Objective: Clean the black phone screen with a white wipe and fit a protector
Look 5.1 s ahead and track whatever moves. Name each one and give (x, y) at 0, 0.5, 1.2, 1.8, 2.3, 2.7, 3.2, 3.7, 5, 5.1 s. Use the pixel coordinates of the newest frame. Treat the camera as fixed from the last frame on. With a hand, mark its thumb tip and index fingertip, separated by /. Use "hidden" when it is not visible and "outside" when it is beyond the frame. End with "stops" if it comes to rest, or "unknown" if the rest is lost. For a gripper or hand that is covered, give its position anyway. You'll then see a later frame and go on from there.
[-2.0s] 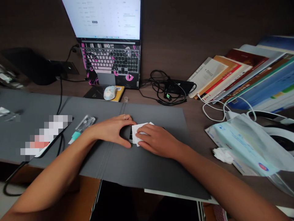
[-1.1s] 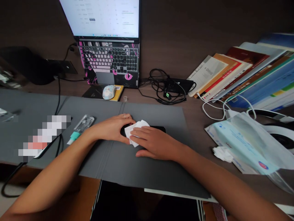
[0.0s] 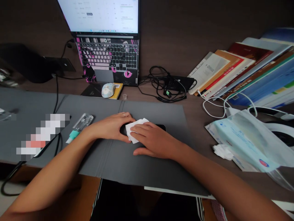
white folded wipe: (135, 130) (139, 132) (151, 130) (152, 136) (153, 132) (153, 136) (154, 133) (153, 134) (154, 136) (153, 137)
right hand: (132, 155)/(131, 138) (137, 146)/(138, 137) (150, 148)/(149, 137) (153, 136)/(152, 135) (154, 136)/(152, 135) (156, 136)/(153, 136) stops

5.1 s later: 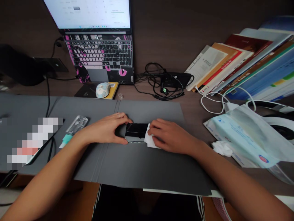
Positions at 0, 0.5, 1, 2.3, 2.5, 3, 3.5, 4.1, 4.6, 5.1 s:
white folded wipe: (150, 136) (150, 138) (151, 135) (145, 135) (145, 136) (143, 135) (142, 131) (140, 132) (138, 132) (136, 131)
right hand: (154, 135)/(152, 136) (154, 136)/(152, 137) (154, 135)/(151, 136) (147, 143)/(144, 138) (147, 146)/(142, 138) (145, 154)/(140, 138) (145, 156)/(137, 138) (146, 168)/(134, 138) (145, 172)/(133, 138) (141, 171)/(130, 138)

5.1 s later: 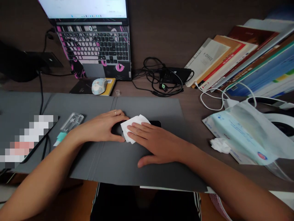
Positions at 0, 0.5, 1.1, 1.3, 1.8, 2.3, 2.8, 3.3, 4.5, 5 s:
white folded wipe: (134, 128) (130, 132) (131, 130) (129, 129) (133, 125) (132, 128) (136, 129) (141, 131) (145, 133) (146, 133)
right hand: (138, 168)/(127, 135) (136, 176)/(125, 138) (135, 169)/(125, 136) (131, 167)/(123, 135) (130, 159)/(126, 130) (132, 161)/(128, 135) (134, 153)/(133, 134) (135, 147)/(141, 135) (141, 135)/(147, 133) (141, 135)/(147, 133)

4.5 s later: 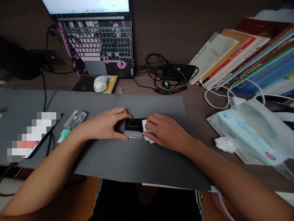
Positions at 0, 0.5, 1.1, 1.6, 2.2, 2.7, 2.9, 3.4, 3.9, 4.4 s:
right hand: (144, 133)/(149, 131) (143, 133)/(149, 131) (145, 131)/(148, 131) (144, 133)/(148, 133) (144, 132)/(147, 133) (144, 133)/(144, 133) (145, 132)/(145, 132) (144, 134)/(144, 132) (144, 136)/(144, 134) (143, 140)/(141, 134)

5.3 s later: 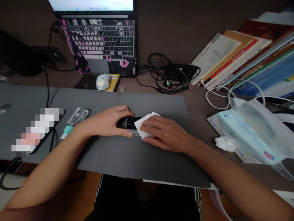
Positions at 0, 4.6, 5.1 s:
white folded wipe: (145, 125) (152, 129) (145, 126)

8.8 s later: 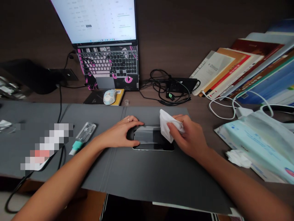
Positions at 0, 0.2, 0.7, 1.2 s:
white folded wipe: (169, 126) (170, 126) (150, 148) (149, 147)
clear black-rimmed screen protector: (153, 135) (151, 130) (151, 120) (149, 117)
left hand: (138, 142)/(145, 125) (138, 135)/(142, 124) (134, 119)/(135, 120) (137, 125)/(141, 122)
right hand: (170, 124)/(172, 123) (172, 124)/(174, 125) (157, 145)/(152, 142) (153, 147)/(147, 144)

